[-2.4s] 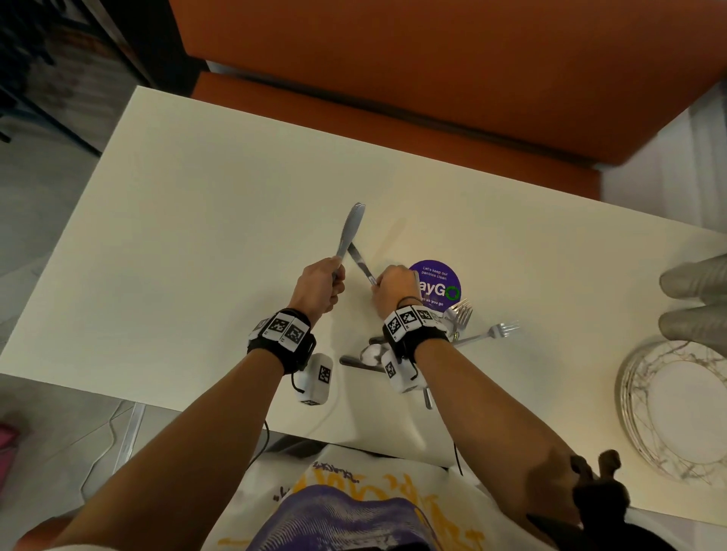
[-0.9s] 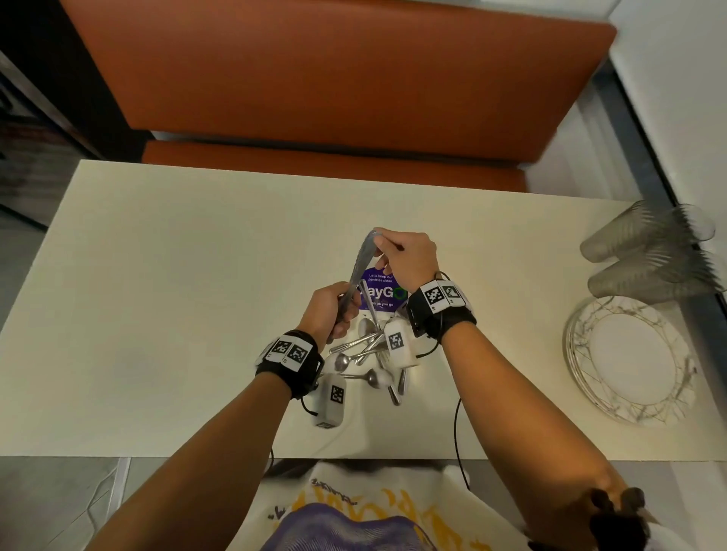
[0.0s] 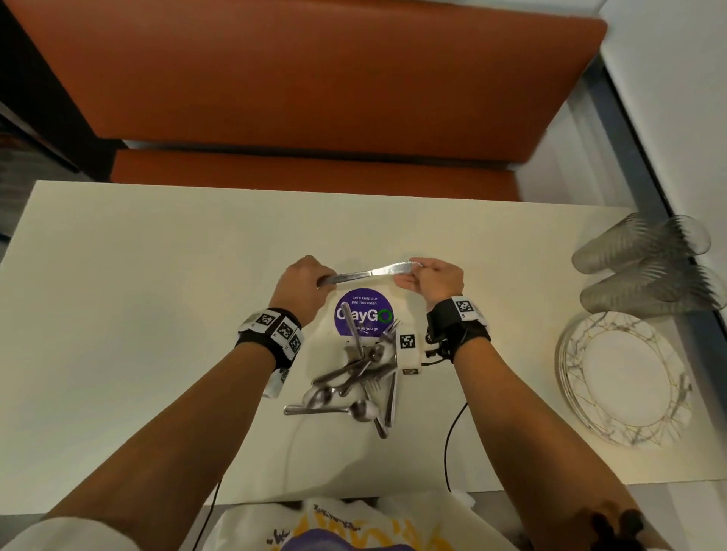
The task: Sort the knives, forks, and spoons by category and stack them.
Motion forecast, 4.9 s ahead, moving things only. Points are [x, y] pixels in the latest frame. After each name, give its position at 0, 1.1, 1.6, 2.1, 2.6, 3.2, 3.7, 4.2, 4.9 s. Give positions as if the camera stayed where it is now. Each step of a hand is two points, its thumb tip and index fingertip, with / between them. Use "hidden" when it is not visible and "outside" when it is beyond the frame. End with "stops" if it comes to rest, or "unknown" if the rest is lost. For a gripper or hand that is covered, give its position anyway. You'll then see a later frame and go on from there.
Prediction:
stack of table knives: [369, 273] [373, 276] [372, 276] [362, 290] stops
stack of metal spoons: [335, 389] [335, 389] [335, 389] hidden hidden [299, 320] [294, 334] [289, 325] [300, 311]
metal spoon: hidden hidden hidden hidden hidden hidden [351, 361] [339, 337] [306, 329]
left hand: [331, 283]/[335, 278] [334, 284]/[338, 280] [333, 287]/[334, 277] [366, 337]/[362, 333] [356, 339]/[357, 338] [289, 337]/[293, 336] [278, 354]/[290, 349] [273, 347]/[287, 341] [291, 323]/[302, 318]
right hand: [414, 272]/[410, 265] [409, 291]/[407, 284] [412, 291]/[411, 280] [383, 345]/[373, 331] [378, 341]/[373, 335] [352, 333]/[334, 308] [351, 343]/[346, 342] [337, 314]/[330, 312] [325, 284]/[319, 280]

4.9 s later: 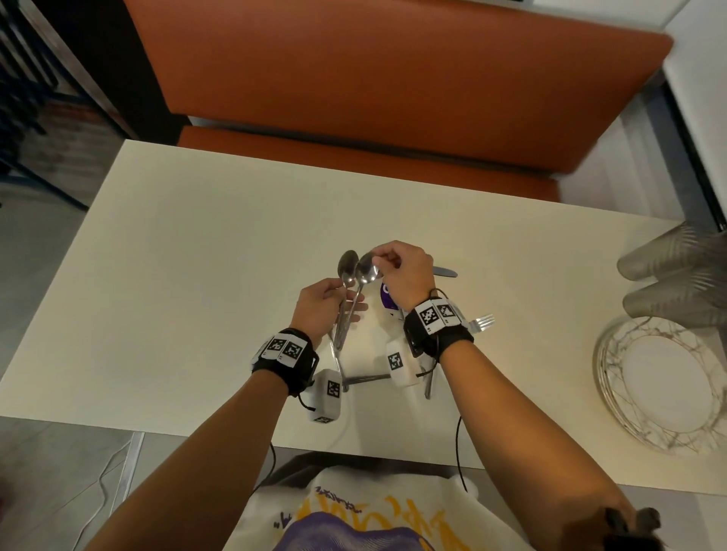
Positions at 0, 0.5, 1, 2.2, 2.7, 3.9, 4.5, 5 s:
stack of metal spoons: [344, 286] [342, 304] [338, 301] [300, 311] [314, 302] [367, 325] [369, 300] [396, 304]
metal spoon: [338, 364] [338, 364] [338, 364] [331, 342] [328, 314] hidden hidden hidden
metal spoon: [375, 378] [375, 378] [375, 378] [375, 378] [375, 378] [372, 384] [374, 339] hidden
left hand: [341, 291]/[352, 288] [336, 308]/[349, 312] [334, 303]/[348, 308] [295, 320]/[312, 320] [311, 310]/[325, 312] [358, 330]/[369, 339] [359, 310]/[371, 317] [391, 302]/[401, 309]
right hand: [378, 258]/[372, 253] [357, 277]/[353, 274] [420, 306]/[420, 299] [329, 317]/[332, 305] [344, 283]/[346, 280] [398, 390]/[395, 368] [397, 322]/[389, 325] [410, 290]/[418, 279]

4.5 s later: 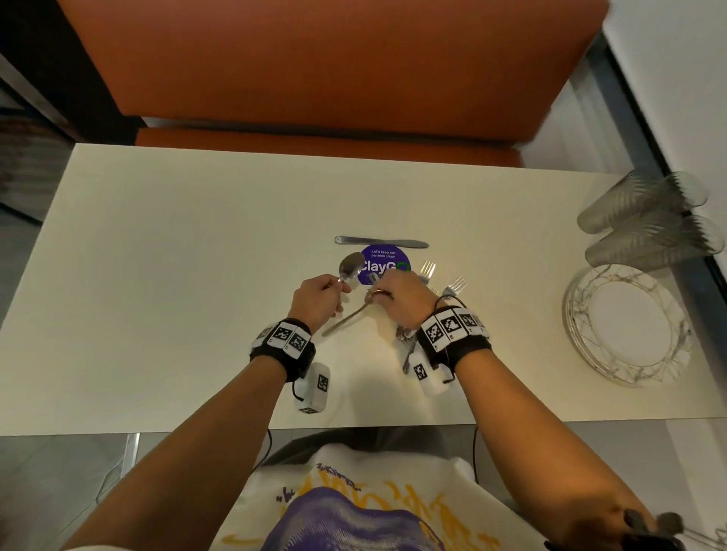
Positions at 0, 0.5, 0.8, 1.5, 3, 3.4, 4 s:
stack of metal spoons: [344, 276] [371, 275] [376, 266] [371, 246] [401, 253] [399, 253] [394, 257]
left hand: [335, 286]/[347, 292] [364, 274]/[376, 281] [368, 268]/[384, 277] [370, 255]/[367, 269] [378, 261]/[386, 257] [382, 268]/[385, 257] [422, 315]/[414, 308]
right hand: [373, 293]/[365, 298] [382, 260]/[388, 249] [386, 254]/[397, 235] [420, 247]/[416, 244] [426, 257]/[421, 255] [443, 261]/[437, 258] [472, 293]/[480, 280]

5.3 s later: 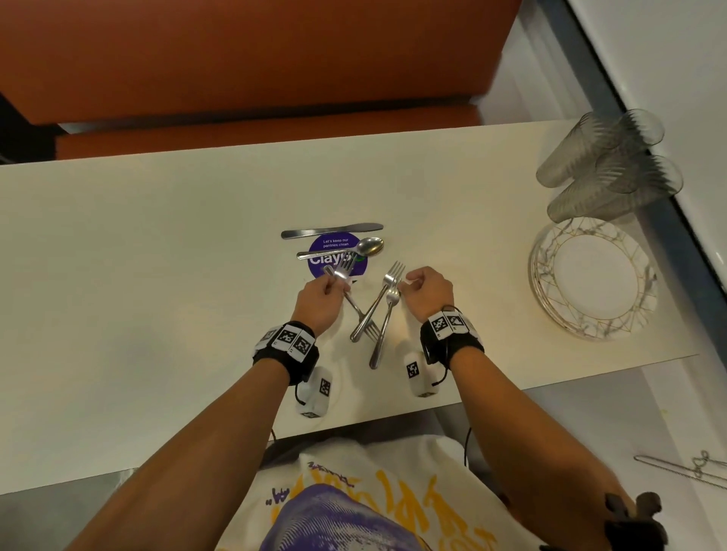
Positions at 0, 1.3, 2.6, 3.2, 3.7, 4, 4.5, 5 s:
stack of metal forks: [337, 277] [364, 282] [358, 259] [398, 262] [397, 262] [391, 271] [361, 267] [334, 270]
metal fork: [376, 302] [372, 278] hidden hidden hidden hidden hidden hidden
metal fork: [383, 327] [383, 327] [379, 295] hidden hidden hidden hidden hidden
left hand: [341, 279]/[349, 291] [369, 263]/[384, 273] [350, 266]/[360, 278] [384, 264]/[396, 278] [386, 266]/[398, 277] [384, 266]/[396, 281] [349, 278]/[359, 292] [325, 278]/[338, 291]
right hand: [403, 283]/[408, 278] [395, 242]/[399, 241] [405, 271]/[406, 271] [420, 238]/[422, 238] [421, 236]/[428, 231] [417, 237]/[421, 229] [391, 254]/[391, 250] [368, 327]/[382, 311]

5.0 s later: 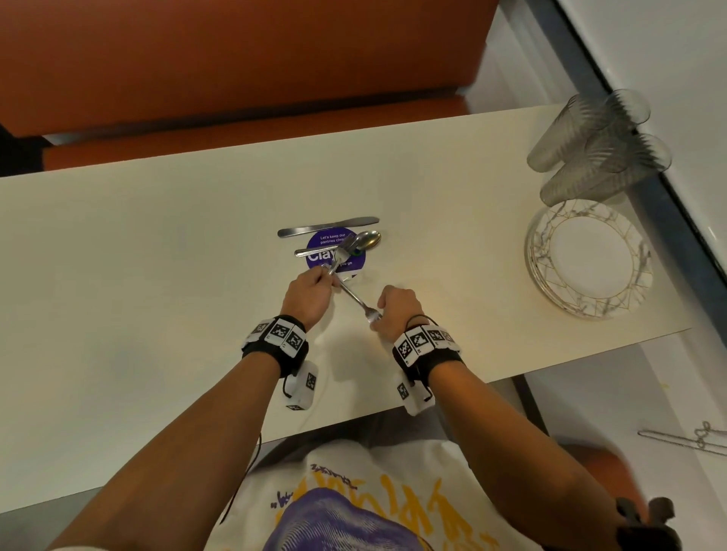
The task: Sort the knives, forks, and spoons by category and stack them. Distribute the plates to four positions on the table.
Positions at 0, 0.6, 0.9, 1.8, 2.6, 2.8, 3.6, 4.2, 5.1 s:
stack of metal forks: [334, 265] [362, 239] [380, 255] [354, 259] [352, 261] [353, 260] [344, 264] stops
metal fork: [354, 296] [379, 262] hidden hidden hidden hidden hidden hidden hidden
stack of marble-rimmed plates: [588, 259] [588, 259] [588, 259] [588, 259] [588, 259] [588, 259] [588, 259] [581, 258] [428, 227]
left hand: [325, 274]/[339, 286] [352, 250]/[364, 257] [368, 257]/[383, 267] [335, 274]/[332, 265] [329, 273]/[331, 263] [335, 273]/[332, 261] [525, 230]/[525, 224] [553, 249]/[524, 230] [363, 211]/[376, 211]
right hand: [370, 320]/[383, 304] [404, 242]/[399, 238] [398, 226]/[405, 220] [372, 252]/[380, 248] [367, 258]/[379, 255] [373, 255]/[382, 252] [608, 238]/[598, 233] [622, 251]/[637, 232] [473, 214]/[493, 201]

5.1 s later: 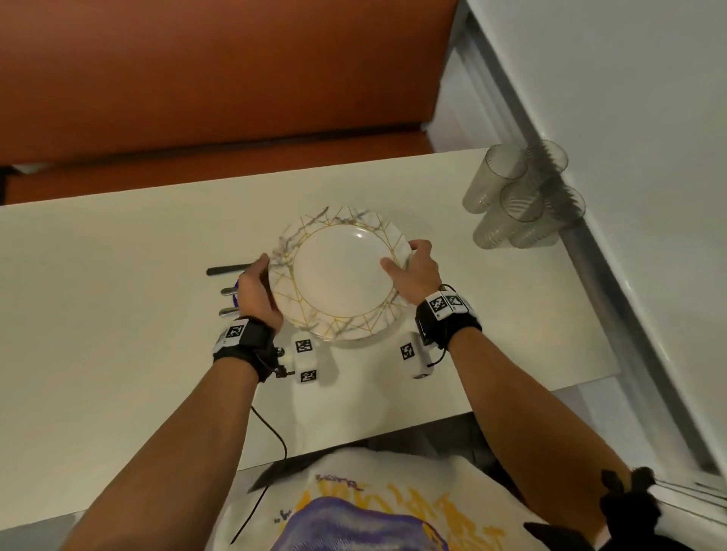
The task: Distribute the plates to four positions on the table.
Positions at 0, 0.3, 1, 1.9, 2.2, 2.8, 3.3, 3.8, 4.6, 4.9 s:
stack of marble-rimmed plates: [341, 273] [283, 256] [269, 239] [225, 241] [229, 241] [229, 242] [249, 246] [256, 295] [201, 327] [214, 329]
white marble-rimmed plate: hidden hidden [304, 226] [381, 235] [382, 237] [364, 213] stops
white marble-rimmed plate: hidden hidden hidden hidden hidden hidden hidden [290, 276] [392, 352] [401, 357]
left hand: [273, 257]/[292, 256] [215, 245]/[220, 243] [193, 232]/[203, 238] [153, 249]/[160, 248] [156, 247]/[162, 251] [159, 247]/[164, 249] [180, 246]/[188, 249] [175, 282]/[196, 289] [108, 323]/[122, 326] [121, 321]/[139, 322]
right hand: [386, 260]/[410, 247] [335, 242]/[357, 229] [347, 195]/[356, 186] [425, 229]/[433, 226] [416, 254]/[433, 225] [391, 230]/[413, 205] [362, 210]/[372, 195] [339, 252]/[352, 235] [447, 379]/[456, 371] [454, 380]/[463, 373]

